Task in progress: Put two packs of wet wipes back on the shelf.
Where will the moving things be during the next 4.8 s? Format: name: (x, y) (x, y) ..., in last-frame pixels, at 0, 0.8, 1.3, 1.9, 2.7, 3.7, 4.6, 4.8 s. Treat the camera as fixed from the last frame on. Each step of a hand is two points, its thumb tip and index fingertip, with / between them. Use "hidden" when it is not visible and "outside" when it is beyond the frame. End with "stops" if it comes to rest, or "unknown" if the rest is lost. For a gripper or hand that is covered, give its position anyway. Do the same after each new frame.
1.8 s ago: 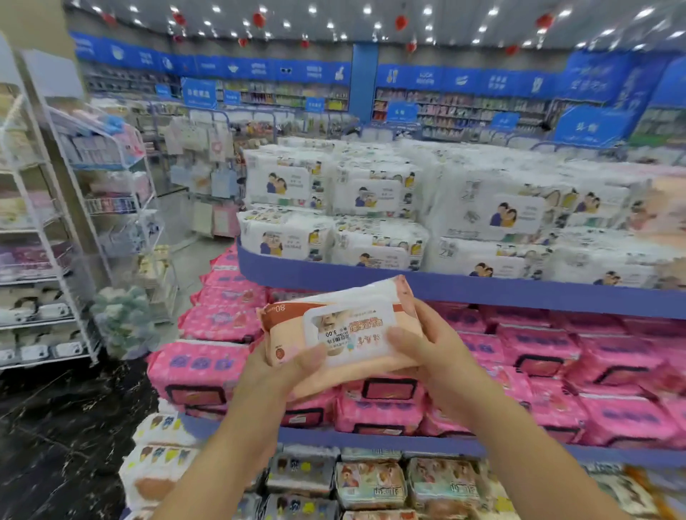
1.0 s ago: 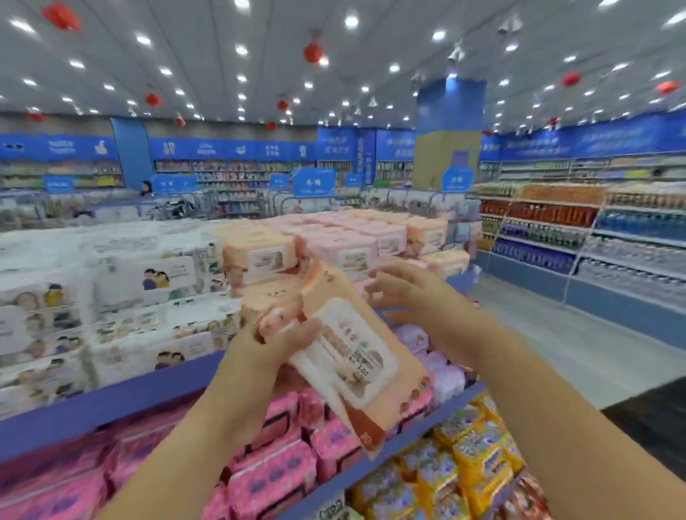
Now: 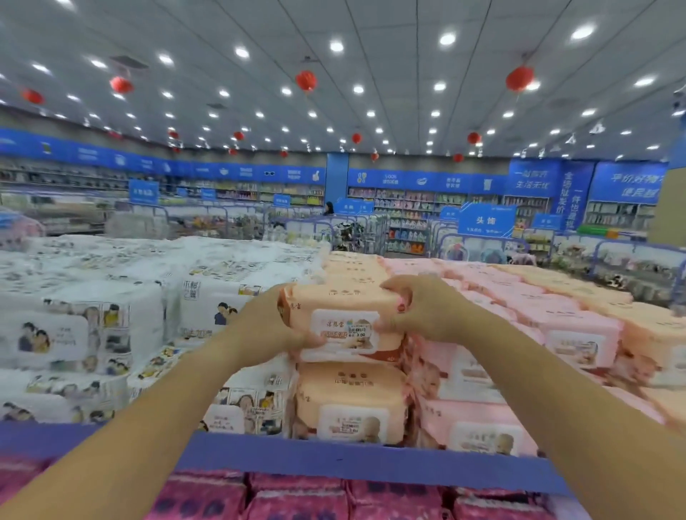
peach baby wipes pack with white lid: (345, 319) (365, 343) (366, 364) hidden hidden hidden hidden hidden
left hand: (328, 348)/(316, 310) (342, 350)/(331, 313) outside unknown
right hand: (370, 330)/(379, 291) (375, 324)/(376, 304) (183, 499)/(178, 464) unknown

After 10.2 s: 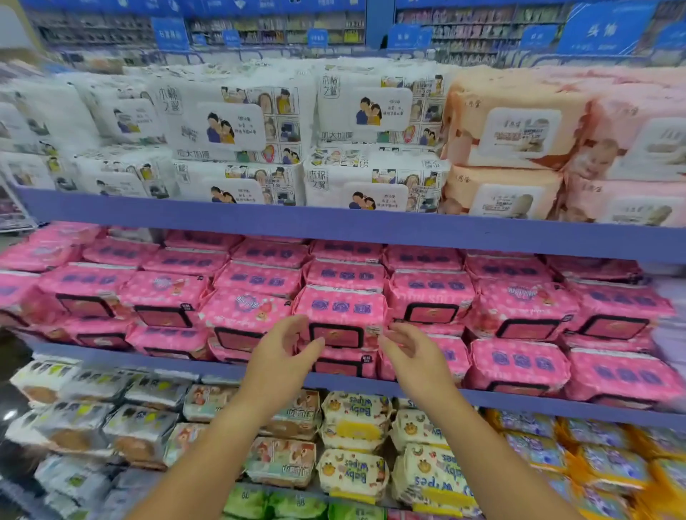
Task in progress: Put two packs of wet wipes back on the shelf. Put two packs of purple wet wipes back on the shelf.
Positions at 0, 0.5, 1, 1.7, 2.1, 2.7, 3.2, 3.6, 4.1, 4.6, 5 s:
left hand: (319, 342)/(306, 317) outside outside outside outside outside outside outside outside outside outside
right hand: (376, 337)/(385, 322) (137, 484)/(154, 452) outside outside outside outside outside outside outside outside outside

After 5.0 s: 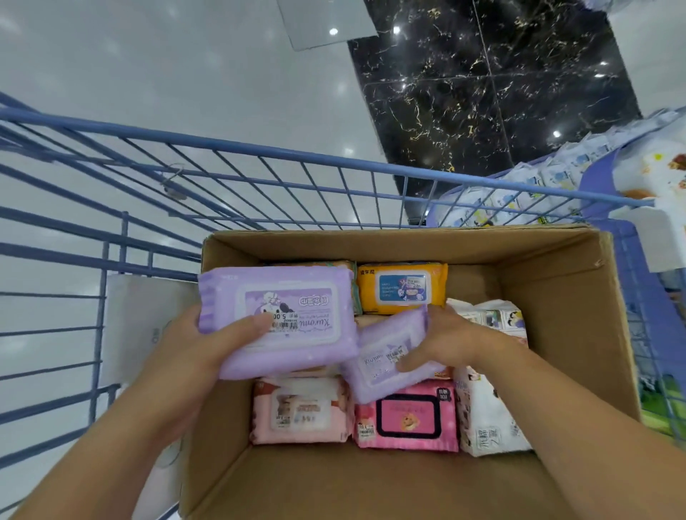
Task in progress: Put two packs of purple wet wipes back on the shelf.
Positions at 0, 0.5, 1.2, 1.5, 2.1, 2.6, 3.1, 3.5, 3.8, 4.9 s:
purple wipes pack: (281, 319) (309, 381) hidden hidden hidden hidden hidden hidden hidden hidden
purple wipes pack: (392, 354) (499, 414) hidden hidden hidden hidden hidden hidden hidden hidden
left hand: (271, 332)/(275, 302) (301, 406)/(299, 339) unknown
right hand: (396, 365)/(415, 331) (490, 439)/(492, 388) unknown

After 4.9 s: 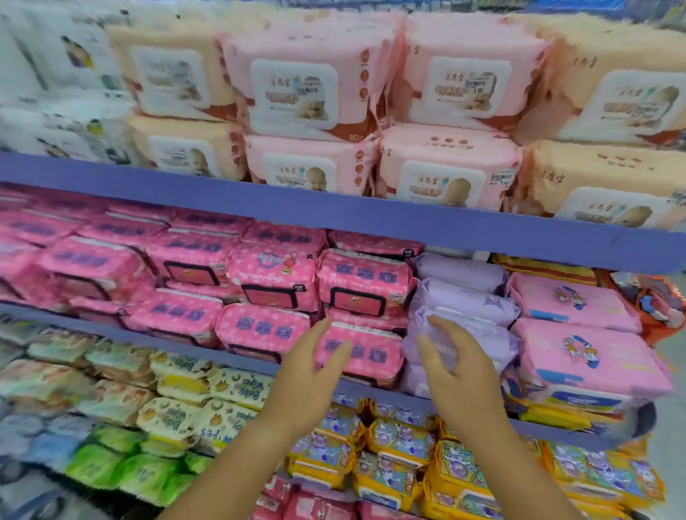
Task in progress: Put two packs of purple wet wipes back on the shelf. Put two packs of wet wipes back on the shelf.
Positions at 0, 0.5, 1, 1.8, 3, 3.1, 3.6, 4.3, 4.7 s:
left hand: (347, 341)/(330, 309) outside outside outside outside outside outside outside outside
right hand: (420, 337)/(425, 312) (88, 405)/(108, 382) outside outside outside outside outside outside outside

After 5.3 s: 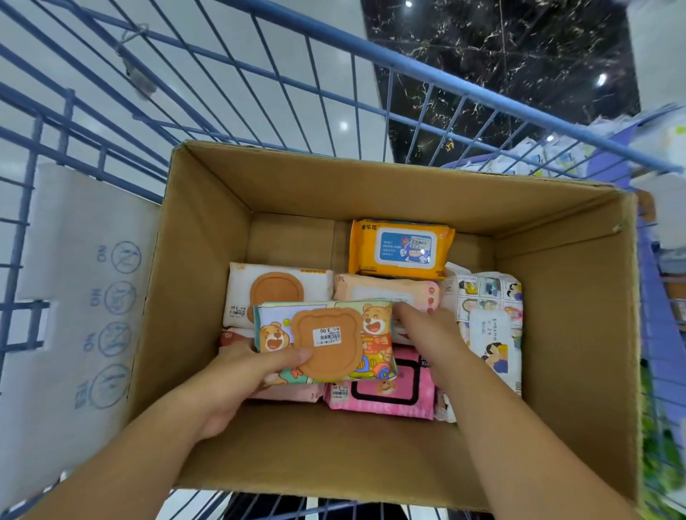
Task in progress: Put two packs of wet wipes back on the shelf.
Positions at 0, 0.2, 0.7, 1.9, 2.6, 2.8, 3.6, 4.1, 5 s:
colorful bear wipes pack with brown lid: (325, 342) (317, 344) (275, 318) hidden hidden hidden outside outside hidden
peach baby wipes pack with white lid: (388, 300) (387, 303) (388, 314) hidden hidden hidden hidden hidden hidden
left hand: (320, 359)/(310, 347) (310, 358)/(298, 336) (271, 336)/(269, 321) unknown
right hand: (392, 305)/(399, 305) (386, 310)/(398, 304) (378, 313)/(393, 298) unknown

